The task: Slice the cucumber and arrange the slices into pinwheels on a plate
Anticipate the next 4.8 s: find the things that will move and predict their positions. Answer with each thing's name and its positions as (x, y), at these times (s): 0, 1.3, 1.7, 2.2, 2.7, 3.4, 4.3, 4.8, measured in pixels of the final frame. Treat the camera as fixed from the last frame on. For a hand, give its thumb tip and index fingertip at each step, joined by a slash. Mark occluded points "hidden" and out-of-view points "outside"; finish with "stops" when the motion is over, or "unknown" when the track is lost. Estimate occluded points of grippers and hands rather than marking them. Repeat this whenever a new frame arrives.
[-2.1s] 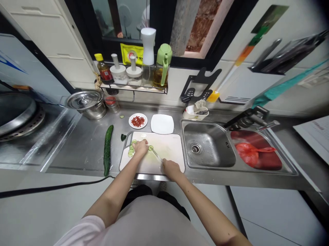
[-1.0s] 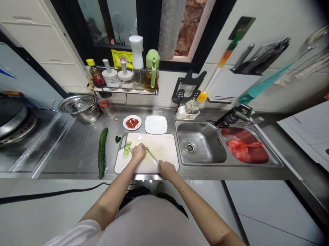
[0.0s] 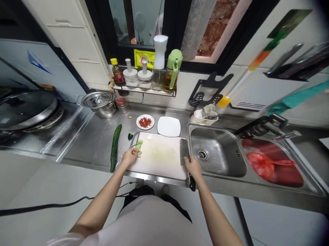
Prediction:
black-handled kitchen knife: (187, 161) (188, 149) stops
white square plate: (169, 126) (169, 126) (170, 126) (170, 127) (164, 145) (162, 148) stops
left hand: (137, 154)/(137, 152) (157, 133)/(156, 129) (158, 131)/(158, 129) (157, 133)/(158, 130) (149, 152)/(150, 149) (147, 155)/(148, 152) (134, 155)/(131, 154) (137, 154)/(135, 154)
right hand: (186, 157)/(187, 159) (187, 143)/(191, 143) (181, 131)/(182, 130) (182, 133)/(181, 132) (178, 153)/(177, 151) (176, 157)/(175, 155) (175, 155)/(177, 150) (175, 156)/(175, 153)

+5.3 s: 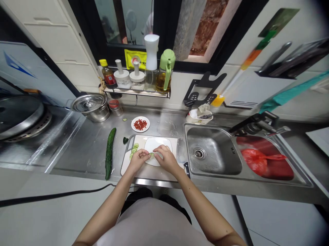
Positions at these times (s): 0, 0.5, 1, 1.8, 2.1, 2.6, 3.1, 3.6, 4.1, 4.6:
thin cucumber slice: (152, 154) (155, 152) (156, 148) (157, 146) (157, 144) (158, 144) (157, 141) stops
left hand: (151, 155)/(148, 154) (154, 149)/(154, 156) (157, 149)/(155, 154) (158, 149)/(156, 150) (159, 147)/(156, 149) (159, 144)/(157, 146) (158, 142)/(157, 143) stops
right hand: (155, 154)/(153, 152) (158, 152)/(155, 151) (160, 152)/(157, 152) (159, 150)/(158, 151) (160, 148)/(159, 150) (160, 147)/(159, 148) (160, 144)/(158, 145) (160, 143)/(160, 143) stops

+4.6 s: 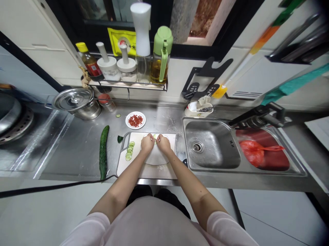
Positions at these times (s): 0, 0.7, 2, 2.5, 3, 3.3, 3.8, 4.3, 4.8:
thin cucumber slice: hidden hidden (129, 158) (128, 157) (128, 157) (129, 157) (144, 150) (153, 146) (153, 146)
left hand: (153, 138)/(153, 139) (153, 139)/(153, 139) (124, 158)/(122, 157) (127, 158)/(124, 158) (126, 159)/(125, 157) (126, 160)/(126, 158) (144, 149)/(142, 148) (152, 147)/(151, 144) (150, 143)/(153, 151)
right hand: (158, 139)/(158, 139) (158, 139)/(157, 140) (170, 155)/(168, 156) (169, 156)/(168, 158) (169, 157)/(168, 159) (169, 158)/(168, 159) (163, 151)/(162, 151) (155, 146)/(154, 147) (157, 144)/(157, 146)

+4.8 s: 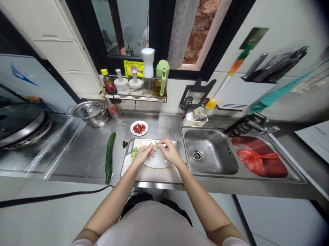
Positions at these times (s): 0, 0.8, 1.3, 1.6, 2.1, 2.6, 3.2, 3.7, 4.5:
left hand: (153, 142)/(156, 151) (155, 147)/(153, 150) (156, 148)/(153, 152) (157, 149)/(154, 151) (157, 150)/(156, 149) (159, 147)/(155, 144) (158, 144)/(155, 141) (155, 144)/(155, 141) (154, 145)/(155, 144)
right hand: (159, 144)/(158, 146) (157, 149)/(155, 149) (157, 151)/(157, 152) (158, 150)/(158, 153) (158, 152)/(158, 153) (159, 148)/(159, 148) (158, 146)/(159, 147) (160, 143)/(158, 144) (159, 143)/(159, 144)

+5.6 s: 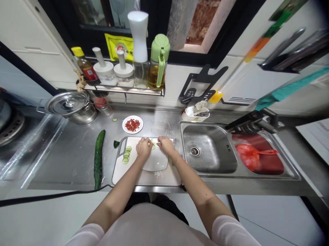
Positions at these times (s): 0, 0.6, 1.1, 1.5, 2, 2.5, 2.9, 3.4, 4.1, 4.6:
thin cucumber slice: hidden hidden (125, 161) (125, 161) (125, 163) (124, 164) (123, 164) (128, 159) (149, 152) (151, 154)
left hand: (152, 143)/(150, 143) (150, 142)/(150, 142) (144, 144)/(145, 142) (144, 157)/(145, 155) (129, 163)/(129, 159) (125, 164)/(122, 161) (125, 163)/(123, 160) (129, 158)/(126, 158) (148, 154)/(147, 151) (151, 154)/(150, 152)
right hand: (158, 143)/(158, 142) (160, 141)/(160, 142) (165, 148)/(164, 149) (161, 159)/(159, 159) (162, 166)/(159, 166) (163, 167)/(162, 166) (163, 165)/(162, 164) (160, 165)/(159, 165) (151, 152)/(150, 153) (153, 152)/(153, 154)

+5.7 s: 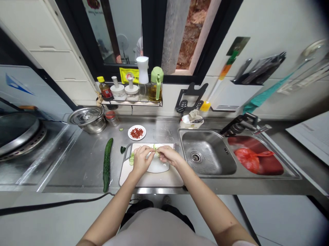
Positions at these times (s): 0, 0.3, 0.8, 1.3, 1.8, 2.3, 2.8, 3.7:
thin cucumber slice: (156, 154) (158, 156) (162, 161) (164, 159) stops
left hand: (154, 152)/(155, 151) (156, 154)/(156, 154) (161, 156)/(159, 153) (162, 156)/(162, 152) stops
right hand: (157, 151)/(158, 152) (158, 153)/(159, 155) (163, 158)/(163, 160) (165, 159)/(165, 161) (167, 159)/(166, 158) stops

